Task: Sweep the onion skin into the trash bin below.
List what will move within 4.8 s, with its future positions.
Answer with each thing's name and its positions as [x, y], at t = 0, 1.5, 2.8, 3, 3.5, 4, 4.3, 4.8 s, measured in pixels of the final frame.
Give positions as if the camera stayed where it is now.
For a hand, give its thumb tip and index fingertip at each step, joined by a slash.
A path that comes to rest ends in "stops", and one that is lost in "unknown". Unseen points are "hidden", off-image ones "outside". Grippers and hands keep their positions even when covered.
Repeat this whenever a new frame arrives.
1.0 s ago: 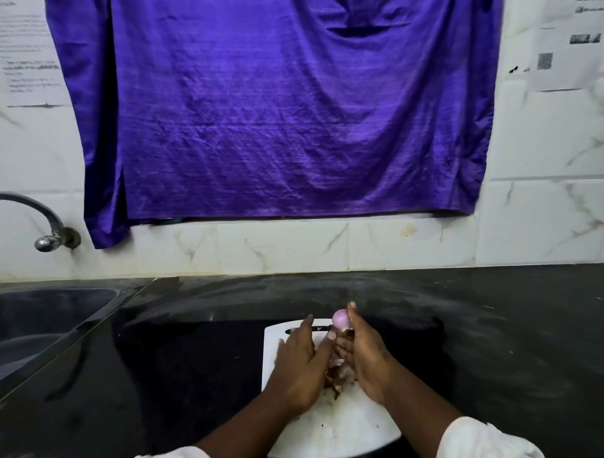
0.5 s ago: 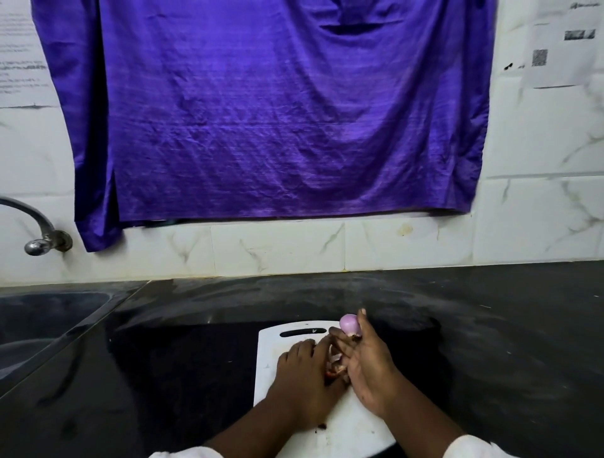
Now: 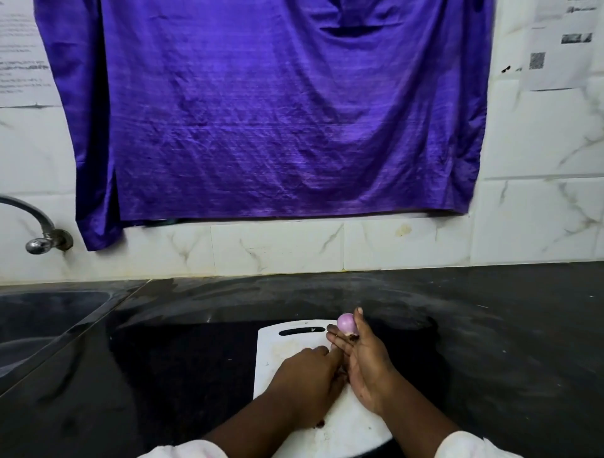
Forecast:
peeled purple onion: [347, 324] outside [231, 371] [330, 308] [328, 317] stops
pile of onion skins: [341, 372] outside hidden hidden hidden hidden hidden hidden
small onion skin scraps: [320, 424] [320, 424] [320, 424] [320, 424] [320, 424] [309, 408] [302, 399] hidden
left hand: [344, 369]/[336, 361] outside [160, 410]/[157, 393] [289, 341]/[298, 339] [332, 370]/[330, 354] [312, 389]/[323, 386] [295, 370]/[320, 364] [298, 404]/[314, 395]
right hand: [356, 310]/[332, 324] outside [233, 351]/[215, 371] [337, 292]/[320, 307] [333, 303]/[323, 315] [336, 303]/[327, 312] stops

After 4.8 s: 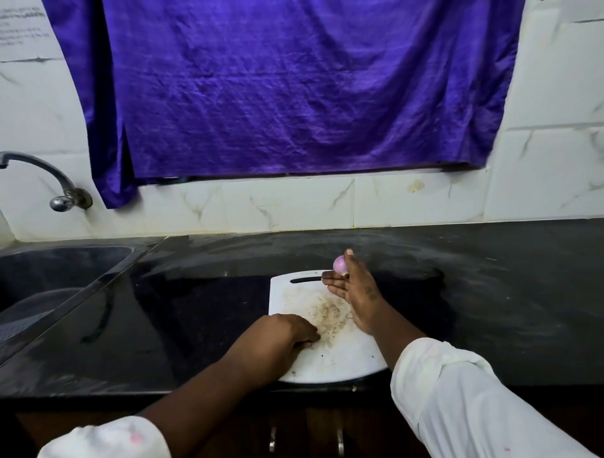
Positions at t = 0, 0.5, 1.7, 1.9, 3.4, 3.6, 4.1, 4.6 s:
peeled purple onion: [341, 265] [333, 269] [283, 331] [283, 337] outside outside [196, 359] [318, 314]
left hand: [308, 337]/[322, 331] [283, 348]/[303, 344] [284, 400]/[297, 384] [289, 413]/[298, 392] outside outside [109, 446]/[126, 420] [258, 352]/[268, 333]
right hand: [346, 251]/[337, 260] [336, 253]/[331, 265] [284, 310]/[274, 328] [283, 318]/[273, 334] outside outside [185, 397]/[194, 341] [306, 322]/[315, 311]

